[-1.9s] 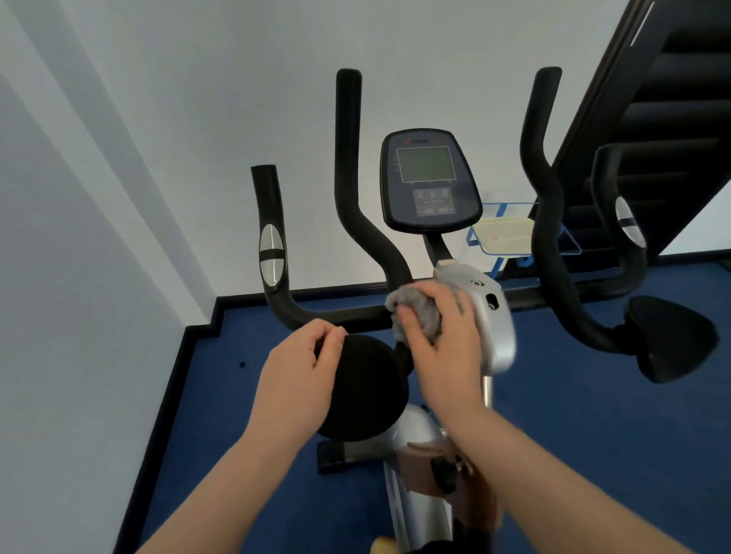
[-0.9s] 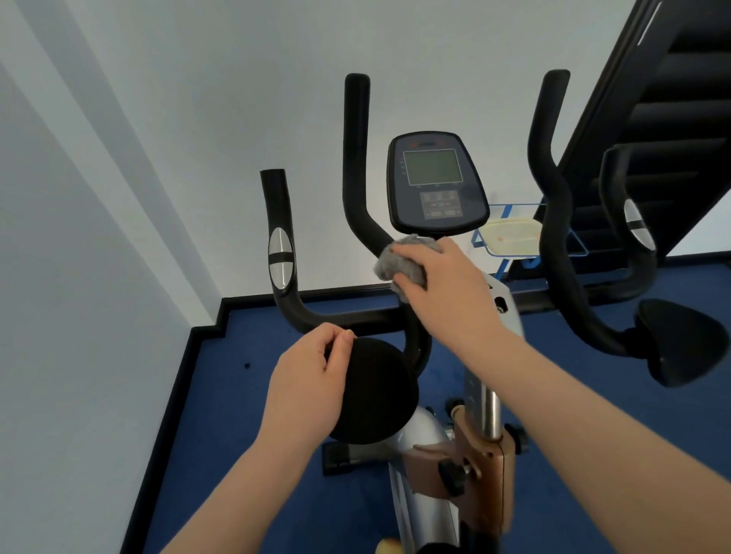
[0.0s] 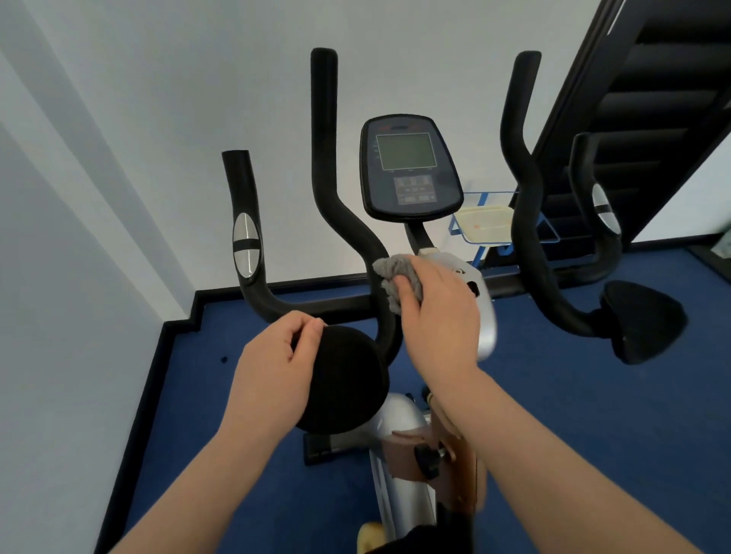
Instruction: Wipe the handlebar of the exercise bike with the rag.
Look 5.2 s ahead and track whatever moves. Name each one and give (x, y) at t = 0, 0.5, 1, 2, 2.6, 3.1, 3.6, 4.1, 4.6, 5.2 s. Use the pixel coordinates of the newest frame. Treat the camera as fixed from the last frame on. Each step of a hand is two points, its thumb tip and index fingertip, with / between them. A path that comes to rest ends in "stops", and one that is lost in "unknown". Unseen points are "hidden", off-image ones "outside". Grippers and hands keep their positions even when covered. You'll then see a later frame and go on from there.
gray rag: (397, 279) (397, 318) (345, 303) (316, 302) (301, 294) (279, 302) (275, 310) (293, 305) (271, 300) (272, 301)
left hand: (316, 318)/(330, 334) (315, 319)/(332, 337) (248, 311)/(261, 286) (240, 295)/(250, 259) (245, 296)/(250, 259) (244, 296)/(248, 262) (241, 294)/(251, 262) (236, 279)/(248, 258) stops
right hand: (402, 276)/(404, 258) (389, 329)/(390, 295) (349, 319)/(327, 293) (310, 324)/(291, 294) (287, 319)/(278, 278) (270, 325)/(266, 300) (270, 336)/(257, 319) (288, 336)/(274, 318) (257, 325)/(248, 305) (255, 320)/(251, 300)

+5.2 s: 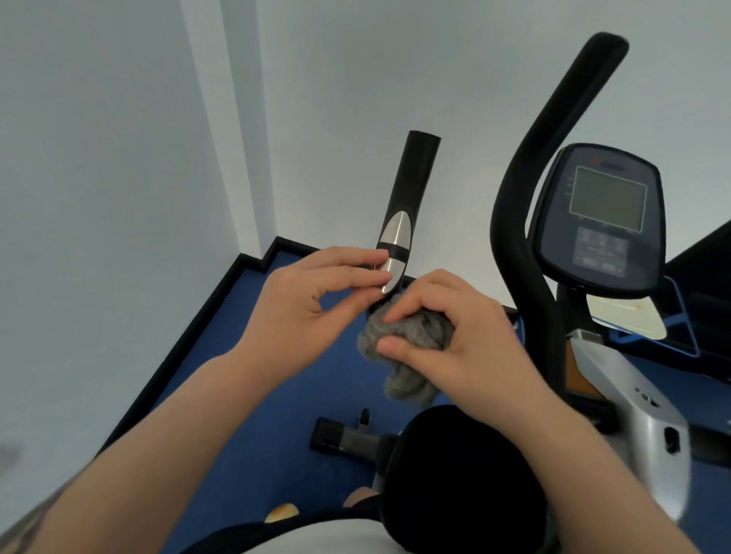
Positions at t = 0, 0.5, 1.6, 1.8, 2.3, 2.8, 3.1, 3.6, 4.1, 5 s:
gray rag: (408, 343) (422, 345) (422, 340) (402, 336) (395, 338) (406, 284) (416, 248) (398, 221) (386, 258) (407, 188)
left hand: (376, 287)/(388, 269) (376, 289)/(392, 272) (361, 293)/(381, 269) (361, 290)/(382, 267) (359, 292)/(383, 269) (353, 282)/(374, 256) (366, 262)/(384, 240) (392, 295)/(378, 267) (399, 307)/(376, 277) (399, 308)/(390, 238)
right hand: (377, 354)/(386, 331) (387, 362)/(394, 335) (391, 352)/(420, 300) (368, 345)/(407, 283) (369, 355)/(404, 296) (377, 295)/(391, 264) (393, 245)/(400, 217) (377, 213)/(379, 193) (353, 269)/(349, 249) (383, 190)/(387, 171)

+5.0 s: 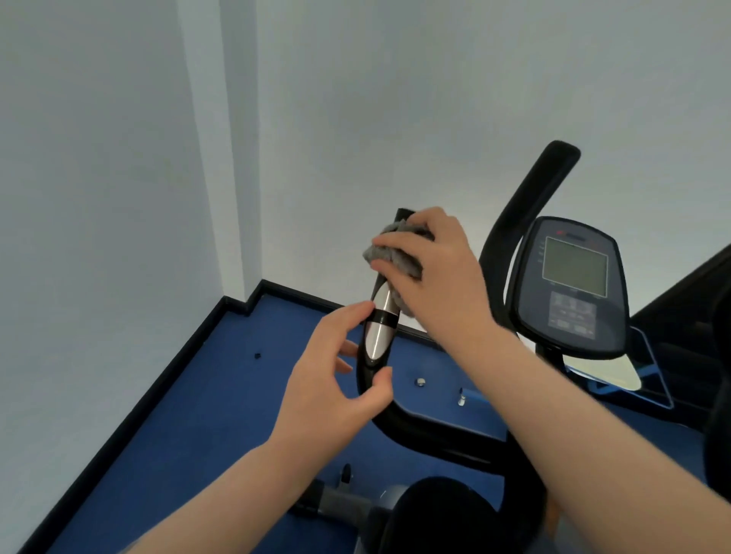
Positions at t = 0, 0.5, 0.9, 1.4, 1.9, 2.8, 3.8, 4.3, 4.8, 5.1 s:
gray rag: (396, 258) (418, 260) (411, 280) (400, 213) (383, 215) (383, 255) (411, 283) (386, 303) (387, 305) (389, 353)
left hand: (388, 374)/(380, 306) (384, 375)/(379, 307) (385, 375)/(379, 307) (385, 375)/(377, 310) (386, 376)/(377, 310) (387, 376)/(376, 308) (385, 374)/(379, 306) (384, 373)/(374, 310) (355, 363)/(361, 334) (340, 351)/(348, 340)
right hand: (374, 259)/(378, 242) (403, 248)/(421, 237) (397, 257)/(422, 260) (381, 215)/(380, 198) (375, 250)/(371, 248) (352, 249)/(362, 246) (401, 272)/(410, 259) (369, 299)/(387, 283) (369, 312)/(389, 293) (369, 359)/(388, 338)

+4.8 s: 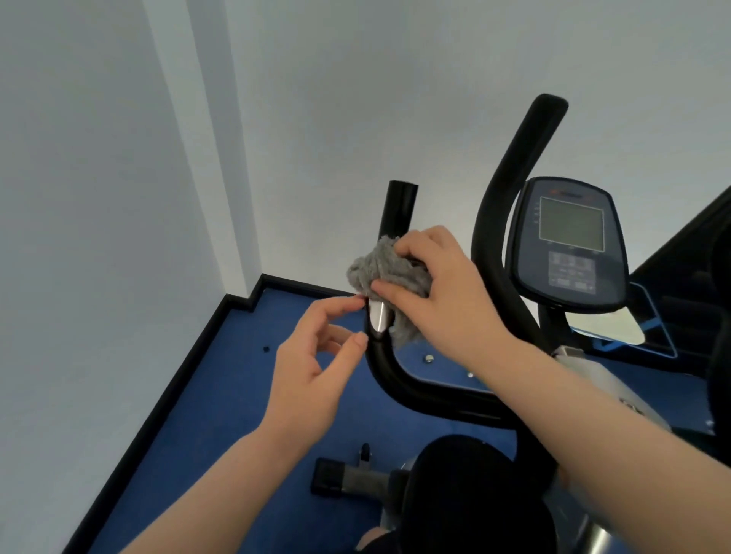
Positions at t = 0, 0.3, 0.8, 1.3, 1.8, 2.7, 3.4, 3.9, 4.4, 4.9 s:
gray rag: (388, 278) (394, 324) (429, 381) (413, 371) (436, 391) (447, 394) (432, 393) (404, 377) (387, 291) (379, 284)
left hand: (363, 337)/(366, 309) (346, 326)/(353, 315) (370, 344)/(370, 298) (374, 317)/(404, 291) (375, 318)/(403, 292) (386, 341)/(382, 279) (381, 339)/(374, 278) (363, 319)/(373, 280) (411, 367)/(353, 288) (414, 373)/(359, 335)
right hand: (371, 287)/(388, 266) (375, 332)/(392, 309) (412, 399)/(431, 371) (390, 386)/(411, 360) (420, 410)/(439, 380) (456, 405)/(438, 390) (422, 405)/(424, 380) (380, 387)/(395, 356) (374, 295)/(378, 265) (373, 282)/(372, 262)

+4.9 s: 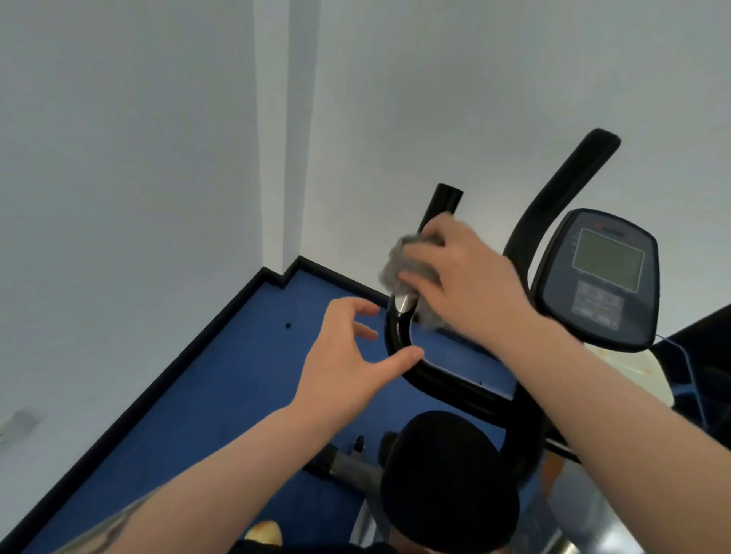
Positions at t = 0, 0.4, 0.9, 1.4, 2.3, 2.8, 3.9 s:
gray rag: (409, 271) (411, 256) (416, 242) (425, 254) (441, 192) (458, 217) (414, 283)
left hand: (423, 352)/(383, 310) (422, 355)/(385, 313) (420, 352)/(408, 308) (411, 311)/(410, 276) (410, 314)/(417, 265) (410, 315)/(415, 268) (409, 320)/(400, 283)
right hand: (404, 267)/(407, 251) (393, 251)/(412, 242) (396, 229)/(421, 230) (413, 247)/(422, 239) (442, 191)/(448, 177) (454, 205)/(475, 194) (401, 285)/(405, 265)

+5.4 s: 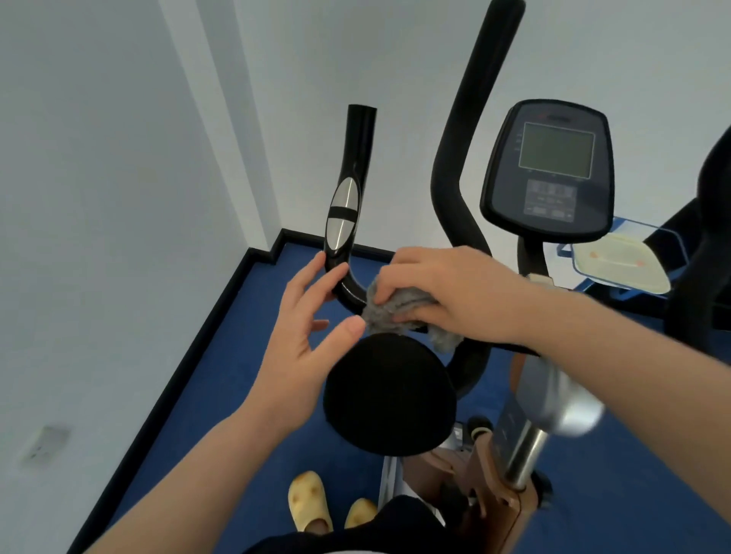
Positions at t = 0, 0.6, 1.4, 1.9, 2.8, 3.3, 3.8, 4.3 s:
gray rag: (400, 307) (367, 300) (322, 261) (341, 205) (364, 129) (333, 185) (330, 240) (359, 289)
left hand: (359, 320)/(352, 264) (363, 346)/(329, 275) (366, 345)/(380, 331) (365, 341)/(377, 332) (333, 110)/(359, 94) (341, 111)/(365, 102) (346, 189)/(369, 174) (341, 215)/(368, 223)
right hand: (394, 316)/(377, 302) (359, 313)/(349, 292) (310, 264)/(306, 256) (333, 204)/(330, 186) (361, 134)/(353, 104) (315, 188)/(319, 173) (315, 263)/(310, 229) (356, 302)/(344, 270)

